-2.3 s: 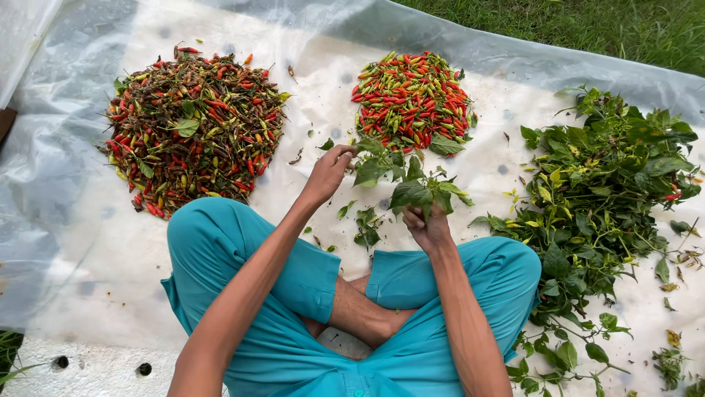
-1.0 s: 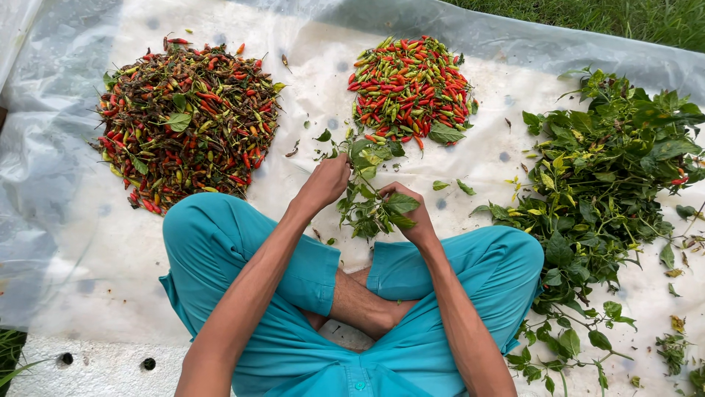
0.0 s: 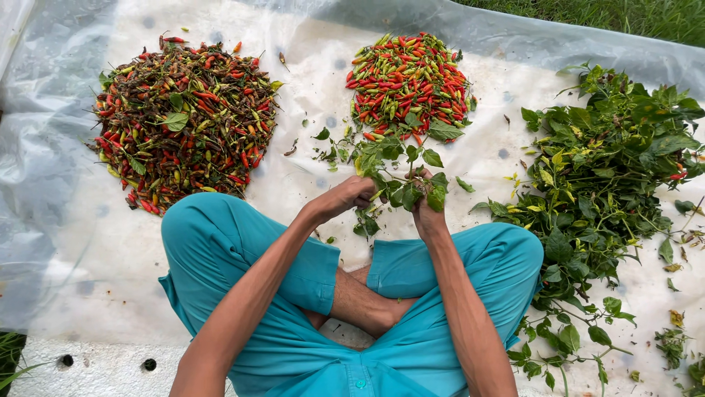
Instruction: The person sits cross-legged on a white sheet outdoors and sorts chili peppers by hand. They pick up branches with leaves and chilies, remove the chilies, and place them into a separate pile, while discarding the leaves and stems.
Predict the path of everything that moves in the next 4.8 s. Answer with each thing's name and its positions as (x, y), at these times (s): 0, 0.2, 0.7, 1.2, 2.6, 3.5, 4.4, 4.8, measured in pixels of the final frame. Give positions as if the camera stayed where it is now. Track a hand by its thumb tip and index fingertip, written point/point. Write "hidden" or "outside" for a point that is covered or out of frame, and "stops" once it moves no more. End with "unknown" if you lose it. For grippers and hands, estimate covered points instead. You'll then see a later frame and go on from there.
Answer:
leafy chili branch: (403, 176) (402, 177) (397, 180) (433, 168) (462, 166) (413, 170) (396, 172) (390, 174)
left hand: (380, 187)/(367, 196) (383, 187)/(374, 196) (375, 190)/(364, 200) (364, 190)/(364, 195) (419, 74)/(426, 71) (367, 156)/(373, 154) (393, 194)/(394, 205) (330, 161)/(334, 160)
right hand: (412, 176)/(408, 174) (411, 177)/(407, 173) (406, 182)/(405, 178) (444, 175)/(443, 170) (460, 175)/(462, 171) (421, 180)/(423, 175) (409, 184)/(406, 180) (410, 183)/(409, 178)

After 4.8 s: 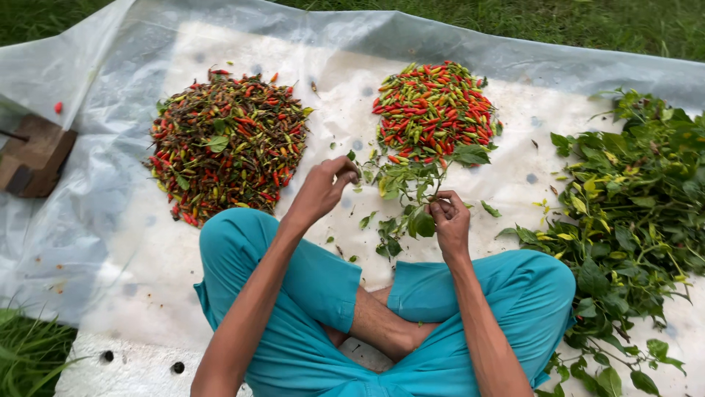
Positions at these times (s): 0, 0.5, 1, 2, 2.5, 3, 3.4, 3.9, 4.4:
leafy chili branch: (414, 193) (415, 194) (418, 199) (622, 330) hidden hidden hidden hidden hidden
left hand: (355, 178)/(360, 177) (189, 119)/(192, 109) (288, 125)/(296, 127) (392, 189)/(395, 188) (409, 237)/(404, 233) (397, 232)/(396, 228) (233, 135)/(232, 128) (361, 174)/(363, 167) (343, 150)/(346, 148)
right hand: (434, 203)/(433, 198) (433, 204)/(435, 201) (435, 203)/(435, 198) (622, 329)/(623, 321) (631, 265)/(637, 260) (432, 214)/(430, 209) (419, 221)/(418, 215) (384, 231)/(384, 227) (357, 197)/(350, 173)

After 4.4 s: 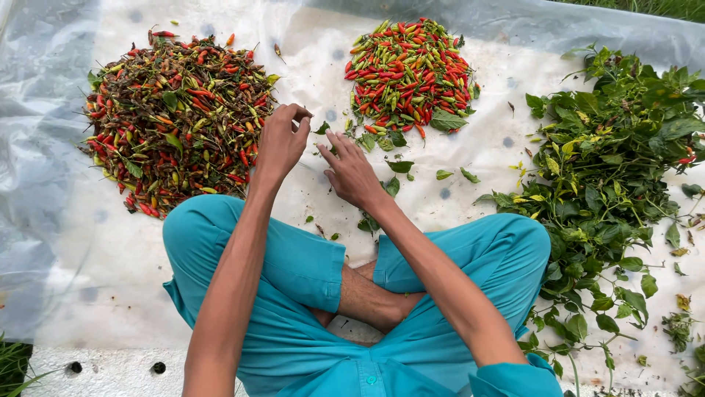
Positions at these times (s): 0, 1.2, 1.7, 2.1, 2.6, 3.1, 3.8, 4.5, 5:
broad green leaf: (446, 120) (443, 118) (467, 156) hidden hidden hidden hidden hidden hidden
handful of loose leaves: hidden (386, 201) (386, 201) (377, 205) (370, 207) (370, 207) (369, 201) (471, 190) hidden
left hand: (307, 121)/(310, 119) (331, 136)/(334, 134) (335, 135)/(337, 133) (334, 138)/(337, 134) (328, 137)/(332, 134) (350, 163)/(351, 156) (335, 144)/(342, 144) (359, 155)/(363, 155) (355, 163)/(359, 162)
right hand: (326, 171)/(316, 146) (445, 129)/(449, 113) (466, 161)/(468, 155) (383, 213)/(393, 190) (358, 190)/(373, 163) (376, 143)/(374, 142) (363, 245)/(354, 194) (465, 208)/(464, 198) (549, 250)/(562, 238)

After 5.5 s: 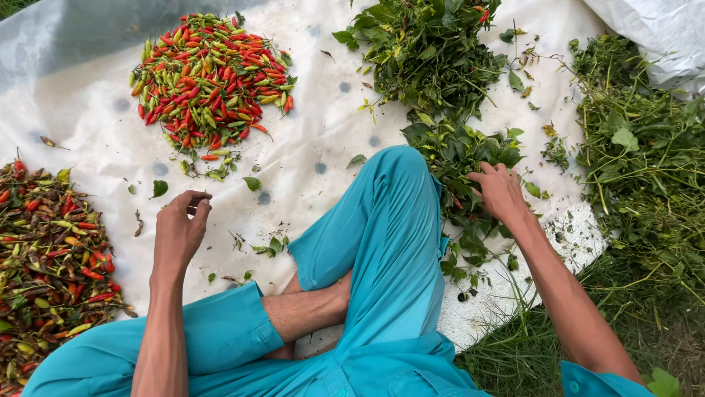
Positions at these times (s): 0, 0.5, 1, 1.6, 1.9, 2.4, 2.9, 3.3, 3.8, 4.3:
leafy branch with chilies: hidden hidden hidden hidden hidden (499, 135) (477, 136) (471, 131) (364, 150) (251, 187)
long leafy stem: hidden hidden hidden hidden hidden hidden hidden hidden (458, 202) (430, 167)
left hand: (205, 203)/(210, 199) (206, 201)/(212, 197) (206, 201)/(211, 196) (206, 202)/(210, 197) (205, 202)/(210, 196) (204, 203)/(209, 197) (206, 202)/(210, 197) (213, 204)/(217, 200) (217, 201)/(220, 195) (241, 202)/(239, 196)
right hand: (472, 190)/(475, 183) (477, 156)/(478, 152) (474, 198)/(469, 195) (479, 162)/(473, 150) (471, 193)/(480, 185) (485, 155)/(486, 157) (434, 172)/(452, 173) (468, 165)/(475, 165) (365, 161)/(367, 154) (256, 219)/(262, 208)

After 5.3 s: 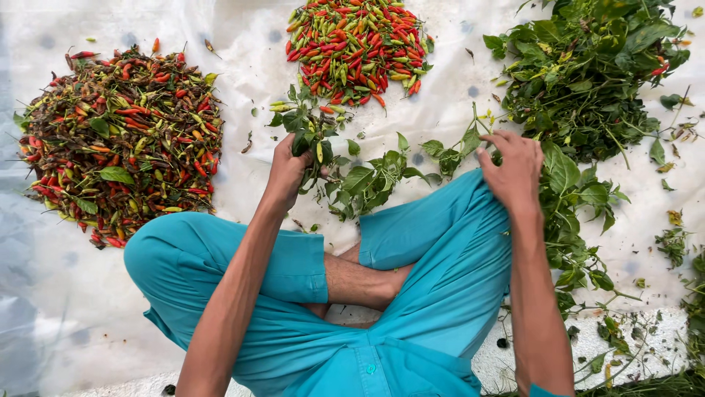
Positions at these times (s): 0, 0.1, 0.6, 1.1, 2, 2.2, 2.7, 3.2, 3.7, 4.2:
leafy branch with chilies: (311, 132) (313, 133) (325, 144) (386, 155) (341, 140) (342, 137) (348, 148) (357, 135) (353, 138) (355, 146)
long leafy stem: (571, 204) (577, 205) (553, 218) stops
left hand: (315, 148)/(318, 141) (317, 148)/(320, 141) (327, 160)/(329, 151) (347, 168)/(320, 166) (353, 157)/(348, 155) (344, 160)/(347, 154) (341, 152)/(350, 157) (320, 152)/(329, 151) (353, 162)/(349, 157) (356, 165)/(346, 167)
right hand: (480, 149)/(481, 141) (499, 152)/(497, 154) (415, 195)/(418, 171) (424, 136)/(418, 139) (362, 141)/(360, 141) (360, 140)/(357, 144) (355, 164)/(357, 157) (372, 149)/(375, 147) (372, 151)/(373, 148) (368, 151)/(369, 150)

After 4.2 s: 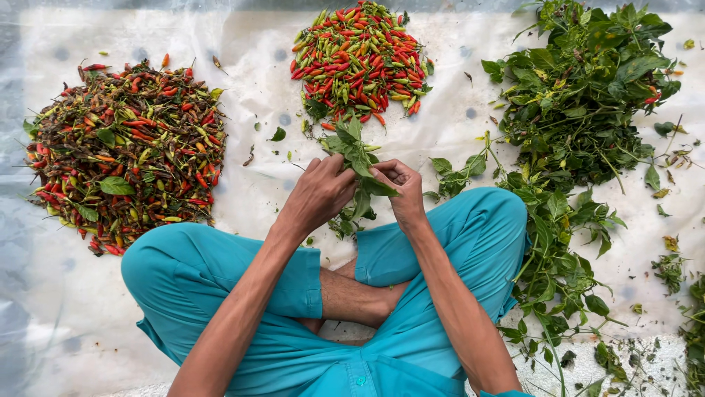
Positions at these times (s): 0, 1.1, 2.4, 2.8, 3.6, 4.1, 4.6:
leafy branch with chilies: (357, 163) (353, 166) (350, 177) (349, 170) (359, 166) (359, 170) (355, 175)
left hand: (358, 182)/(347, 183) (300, 151)/(312, 147) (341, 195)/(333, 204) (335, 189)/(332, 177) (313, 158)/(324, 153) (345, 180)/(339, 178) (342, 184)/(339, 183)
right hand: (369, 169)/(371, 167) (382, 170)/(380, 168) (374, 176)/(371, 174) (369, 181)/(366, 177) (392, 166)/(390, 163) (383, 172)/(382, 169) (379, 172)/(377, 169)

